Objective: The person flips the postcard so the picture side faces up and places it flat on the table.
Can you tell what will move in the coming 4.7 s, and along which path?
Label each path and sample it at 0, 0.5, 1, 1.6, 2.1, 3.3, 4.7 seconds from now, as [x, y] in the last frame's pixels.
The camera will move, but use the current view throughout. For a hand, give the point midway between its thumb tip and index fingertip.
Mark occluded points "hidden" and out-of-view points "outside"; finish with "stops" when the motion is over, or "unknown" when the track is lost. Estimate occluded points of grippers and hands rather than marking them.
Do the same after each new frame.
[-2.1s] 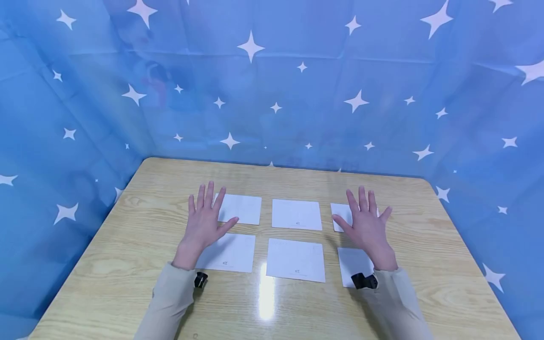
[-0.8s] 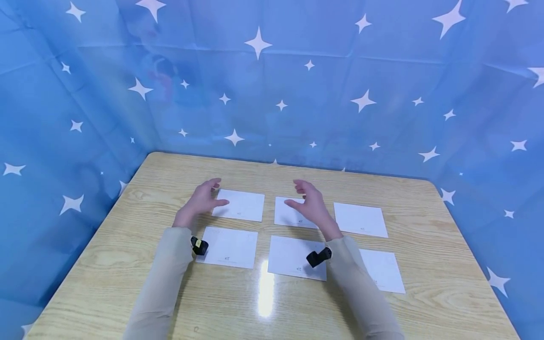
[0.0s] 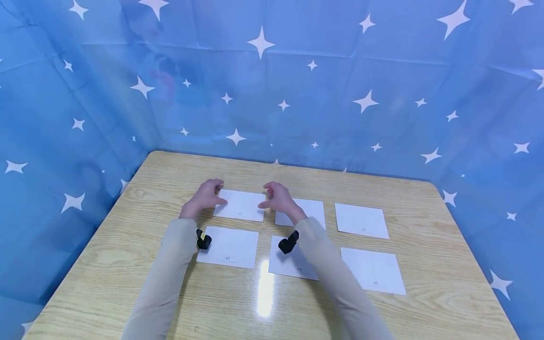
red postcard with large characters: [241, 206] [241, 206] [240, 205] [241, 199] [242, 195] [242, 193] [237, 201]

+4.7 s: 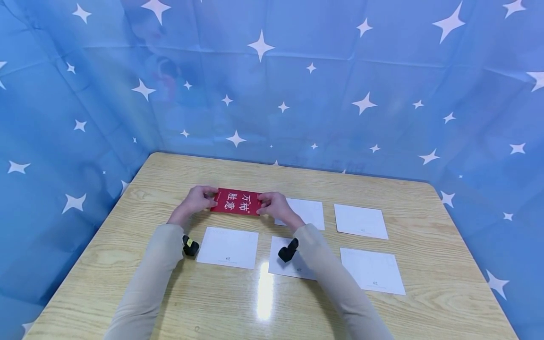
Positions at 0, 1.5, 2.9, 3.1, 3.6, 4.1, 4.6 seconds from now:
left hand: [223, 197] [244, 190] [288, 199] stops
right hand: [263, 204] [285, 195] [320, 202] [321, 204] [321, 208] stops

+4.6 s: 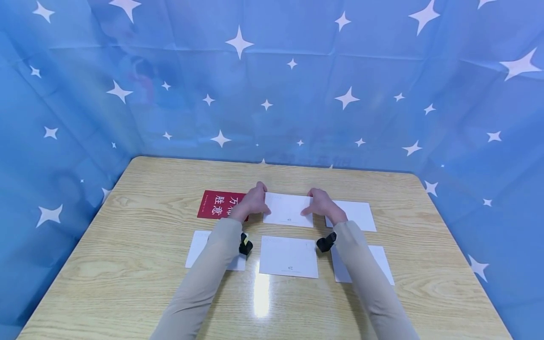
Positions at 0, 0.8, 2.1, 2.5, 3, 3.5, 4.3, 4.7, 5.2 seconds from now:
red postcard with small text: [288, 210] [290, 205] [289, 199] [289, 203] [288, 206] [289, 209] stops
left hand: [276, 201] [274, 202] [272, 195] [273, 198] [274, 201] [274, 204] [273, 205] [279, 200] [299, 198]
right hand: [311, 205] [322, 207] [321, 200] [318, 202] [316, 205] [315, 207] [313, 209] [321, 203] [339, 200]

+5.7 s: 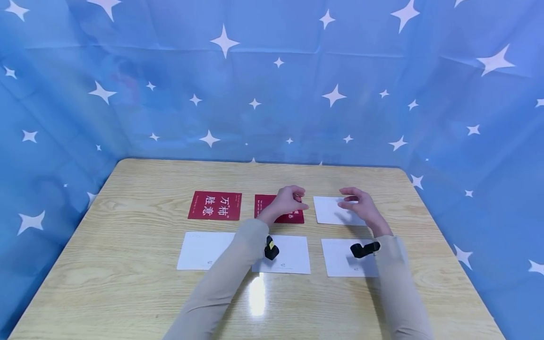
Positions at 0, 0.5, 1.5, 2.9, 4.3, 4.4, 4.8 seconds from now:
left hand: [313, 198] [327, 203] stops
right hand: [346, 197] [356, 201] [358, 206] [369, 215] [376, 204] stops

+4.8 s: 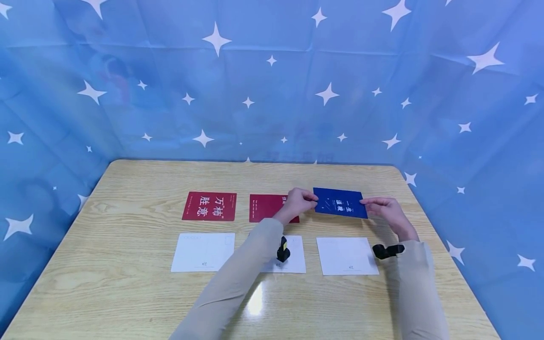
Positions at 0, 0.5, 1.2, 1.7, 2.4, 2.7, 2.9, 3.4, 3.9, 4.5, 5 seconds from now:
left hand: [325, 202] [324, 203] [325, 208] [324, 214] [319, 200] [310, 196] [303, 196] [286, 199] [263, 203] [231, 213] [206, 221]
right hand: [372, 205] [365, 208] [362, 209] [361, 210] [357, 204] [346, 202] [337, 201] [317, 202] [294, 209] [266, 220] [246, 230]

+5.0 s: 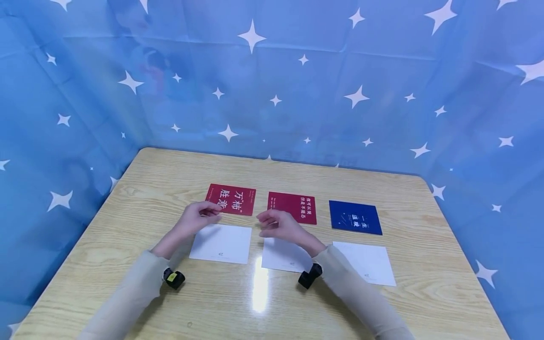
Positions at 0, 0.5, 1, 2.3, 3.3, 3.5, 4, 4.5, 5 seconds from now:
white postcard with red text: [221, 243] [221, 243] [221, 243] [221, 242] [219, 239] [218, 237] [220, 234] [218, 229] [220, 229]
left hand: [227, 214] [209, 224] [208, 229] [207, 230] [200, 231] stops
right hand: [265, 227] [256, 232] stops

